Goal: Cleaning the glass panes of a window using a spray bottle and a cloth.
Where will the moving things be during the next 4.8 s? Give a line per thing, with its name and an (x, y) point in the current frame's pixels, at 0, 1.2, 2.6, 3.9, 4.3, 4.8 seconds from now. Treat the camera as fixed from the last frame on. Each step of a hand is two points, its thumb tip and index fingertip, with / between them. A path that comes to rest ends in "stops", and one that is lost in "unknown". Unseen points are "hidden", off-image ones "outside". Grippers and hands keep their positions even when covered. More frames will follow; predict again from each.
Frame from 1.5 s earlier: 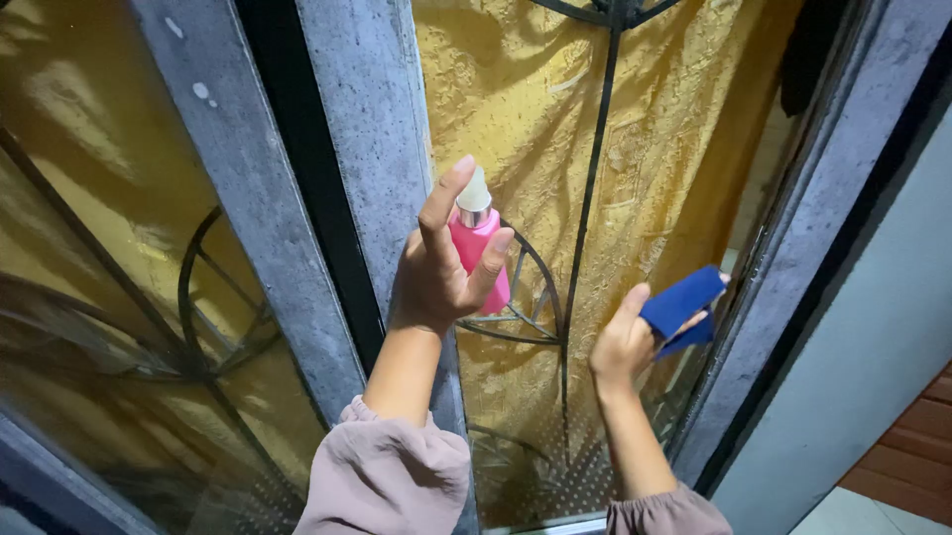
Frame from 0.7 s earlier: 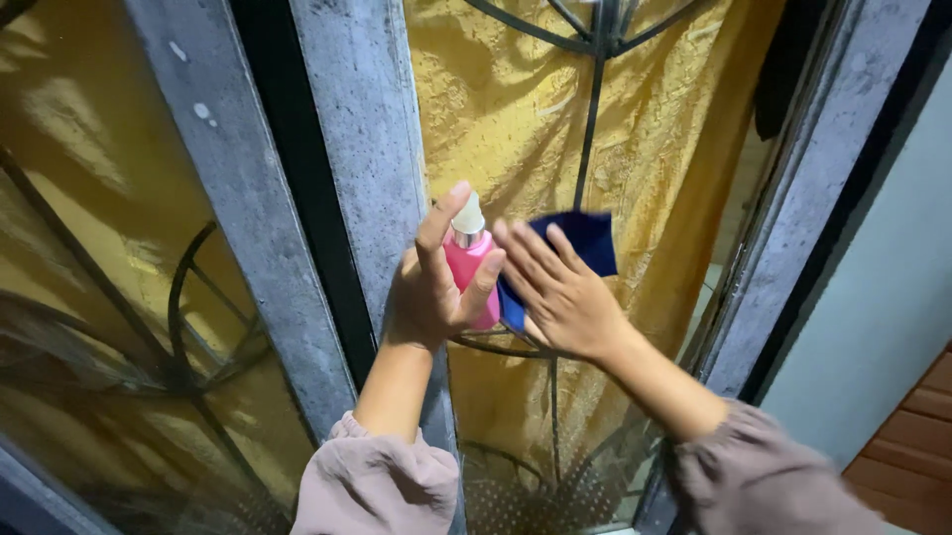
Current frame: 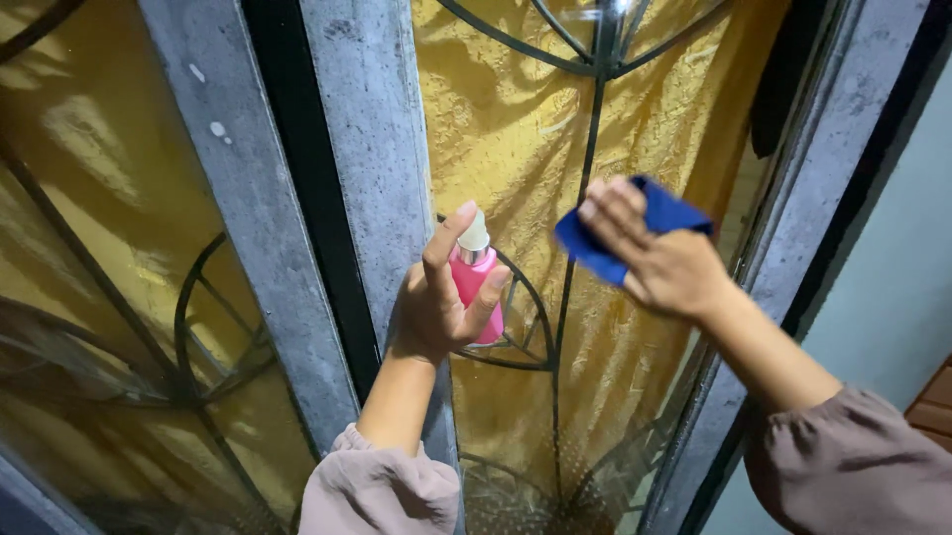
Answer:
blue cleaning cloth: (631, 227) (669, 290) (635, 256) (633, 264) (634, 273) (630, 282)
left hand: (502, 271)/(455, 215) (503, 270)/(460, 213) (501, 270)/(456, 214) (495, 270)/(446, 213) (492, 265)/(438, 210) (484, 254)/(431, 202)
right hand: (599, 271)/(579, 216) (629, 304)/(656, 250) (591, 287)/(595, 229) (588, 292)/(597, 234) (589, 301)/(598, 244) (592, 311)/(597, 254)

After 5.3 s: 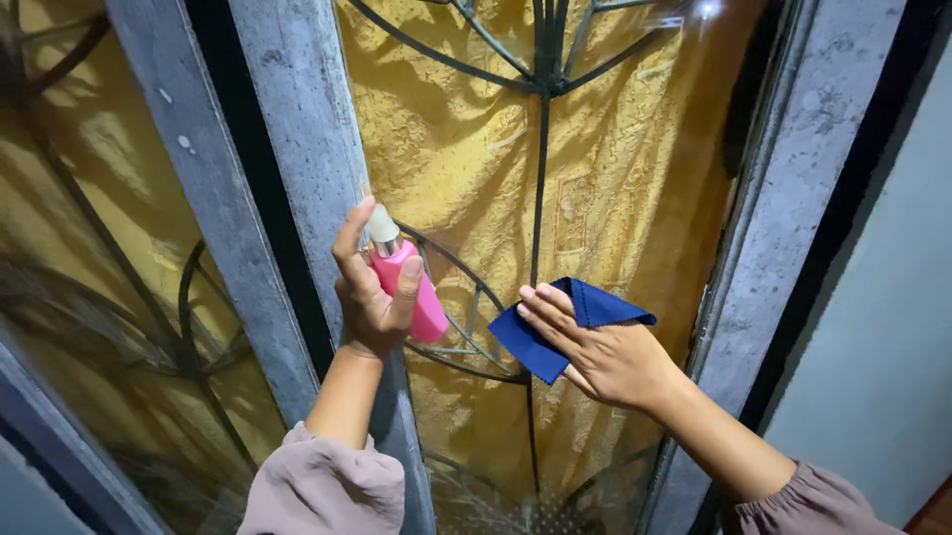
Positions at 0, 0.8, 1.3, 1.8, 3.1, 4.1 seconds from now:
pink spray bottle: (405, 281) (411, 275) (420, 274) (415, 213) (401, 169) (391, 171)
blue cleaning cloth: (565, 324) (649, 113) (640, 166) (651, 164) (568, 133) (493, 139)
left hand: (414, 259)/(357, 210) (422, 252)/(368, 202) (435, 254)/(386, 201) (427, 181)/(373, 120) (405, 122)/(354, 49) (398, 131)/(346, 71)
right hand: (561, 363)/(525, 304) (604, 147)/(625, 55) (645, 209)/(579, 157) (646, 206)/(589, 151) (521, 150)/(565, 82) (469, 201)/(430, 130)

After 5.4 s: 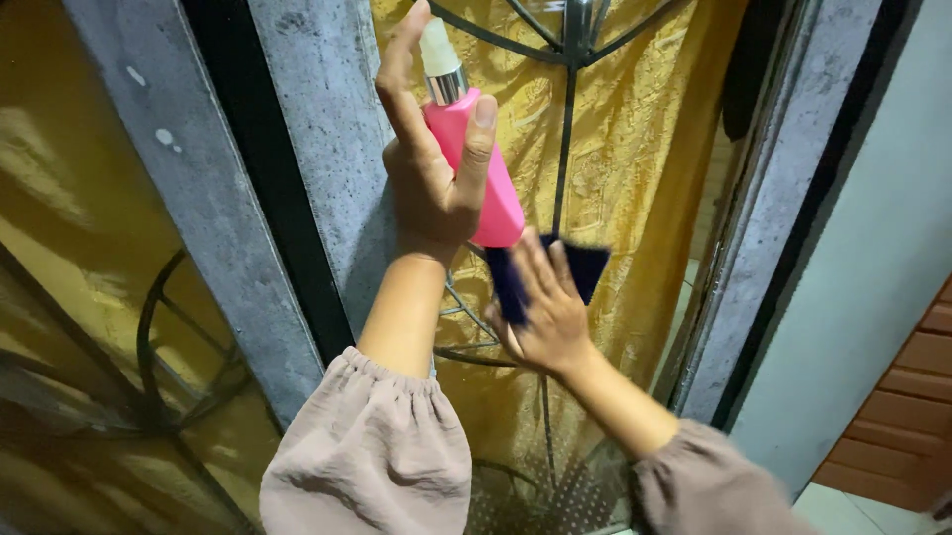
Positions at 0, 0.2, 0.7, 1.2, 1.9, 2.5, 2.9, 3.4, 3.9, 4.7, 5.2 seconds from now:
pink spray bottle: (470, 152) (470, 151) (474, 155) (472, 152) (472, 156) (508, 277) (490, 382) (456, 448) (457, 462) (484, 480) (497, 496)
blue cleaning cloth: (546, 273) (533, 317) (666, 232) (682, 295) (645, 347) (638, 310) (619, 340) (635, 383) (579, 438) (623, 418) (616, 430)
left hand: (484, 107)/(408, 42) (481, 105)/(408, 42) (488, 109)/(411, 41) (486, 107)/(409, 40) (487, 112)/(410, 40) (532, 251)/(482, 184) (503, 354)/(453, 318) (463, 403)/(408, 364) (473, 417)/(410, 372) (480, 429)/(468, 408) (493, 459)/(471, 410)
right hand: (490, 302)/(513, 241) (537, 348)/(494, 307) (638, 255)/(643, 199) (627, 298)/(686, 253) (591, 354)/(647, 314) (577, 317)/(633, 274) (570, 349)/(612, 307) (648, 386)/(620, 356) (596, 426)/(574, 414) (666, 411)/(629, 387) (672, 427)/(631, 393)

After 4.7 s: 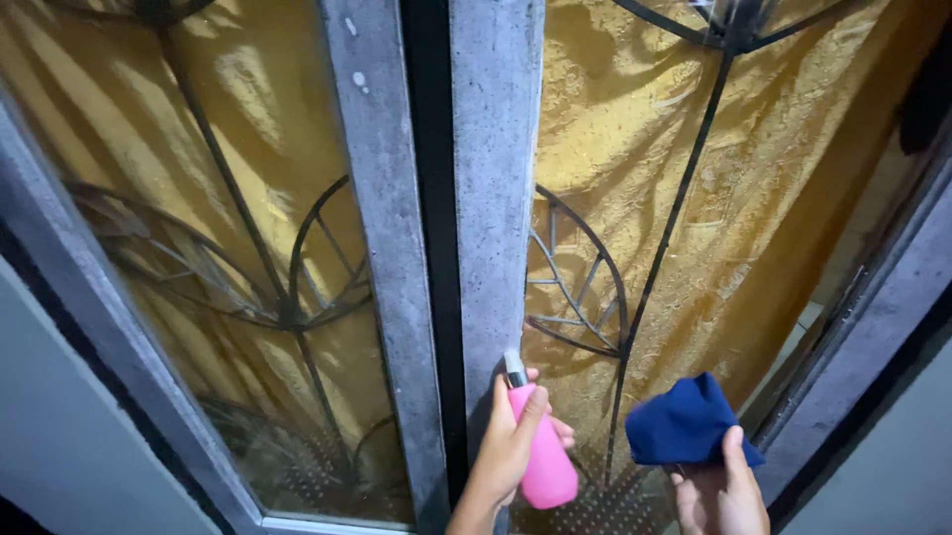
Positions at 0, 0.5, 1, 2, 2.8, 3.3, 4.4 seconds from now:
pink spray bottle: (537, 438) (546, 454) (467, 490) outside outside (233, 479) (233, 419)
blue cleaning cloth: (689, 425) (678, 436) (631, 434) (468, 456) (450, 451) (461, 448) (429, 420)
left hand: (543, 392)/(535, 374) (550, 419)/(538, 375) (471, 452)/(466, 420) outside/(241, 525) (238, 496)/(257, 470) (240, 445)/(254, 407) (241, 388)/(263, 369)
right hand: (739, 428)/(702, 398) (741, 446)/(703, 405) (693, 431)/(641, 410) (513, 438)/(477, 418) (494, 448)/(469, 417) (519, 459)/(482, 422) (458, 439)/(462, 396)

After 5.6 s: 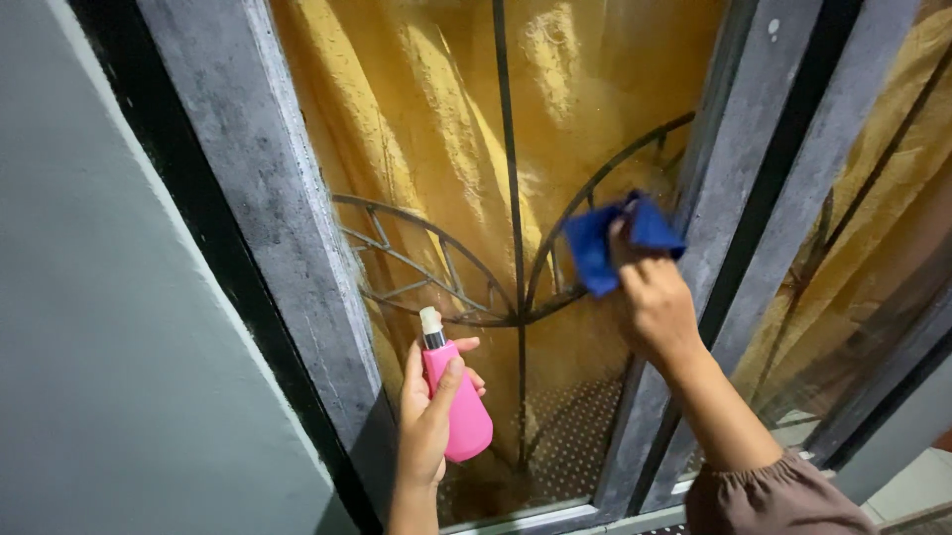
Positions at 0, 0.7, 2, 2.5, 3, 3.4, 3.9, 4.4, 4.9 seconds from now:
pink spray bottle: (454, 392) (459, 394) (429, 404) (443, 403) (433, 407) (432, 405) (431, 403) (417, 394) (423, 390)
blue cleaning cloth: (620, 241) (592, 267) (615, 358) stops
left hand: (454, 359)/(443, 324) (462, 360)/(454, 331) (452, 379)/(410, 350) (464, 380)/(421, 352) (458, 382)/(409, 363) (456, 377)/(403, 353) (448, 376)/(402, 355) (431, 365)/(382, 343) (437, 361)/(389, 336)
right hand: (614, 289)/(603, 240) (609, 305)/(590, 277) (604, 392)/(605, 362) (603, 392)/(604, 370) (602, 392)/(603, 373) (603, 391)/(605, 366) (603, 393)/(603, 371) (603, 392)/(605, 360) (605, 391)/(607, 362)

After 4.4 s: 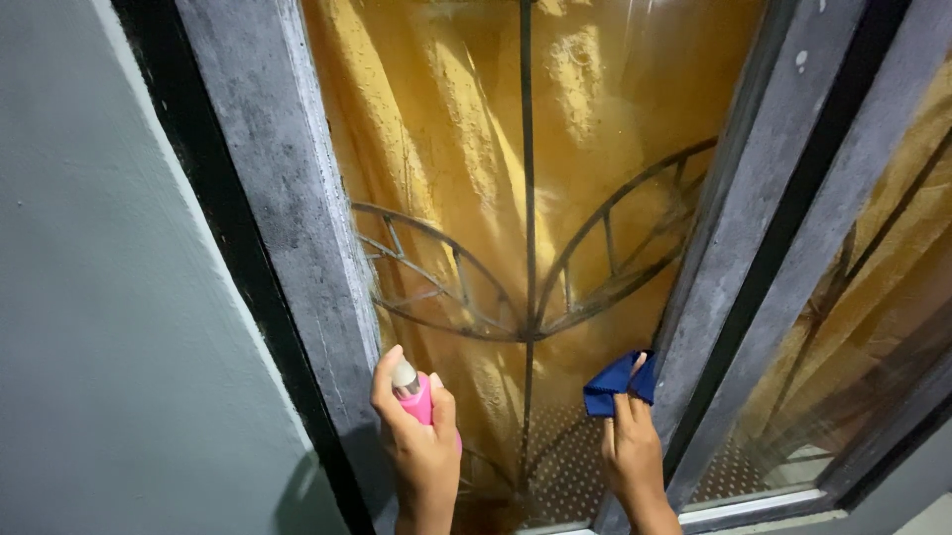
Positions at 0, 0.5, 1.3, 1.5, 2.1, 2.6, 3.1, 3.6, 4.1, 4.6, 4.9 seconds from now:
pink spray bottle: (421, 407) (427, 404) (394, 393) (393, 396) (395, 398) (394, 399) (394, 398) (394, 400) stops
blue cleaning cloth: (620, 383) (621, 383) (611, 354) (578, 332) (623, 314) (611, 373) (656, 223) (511, 383) (661, 153) (491, 372) (500, 332)
left hand: (437, 379)/(389, 354) (443, 375)/(397, 347) (403, 363)/(359, 330) (405, 366)/(361, 332) stops
right hand: (609, 415)/(613, 383) (611, 415)/(614, 385) (592, 386)/(596, 370) (562, 374)/(565, 337) (600, 355)/(604, 324) (615, 407)/(602, 363) (629, 276)/(640, 239) (540, 408)/(502, 371) (667, 195)/(641, 139) (521, 393)/(485, 362) (539, 346)/(512, 342)

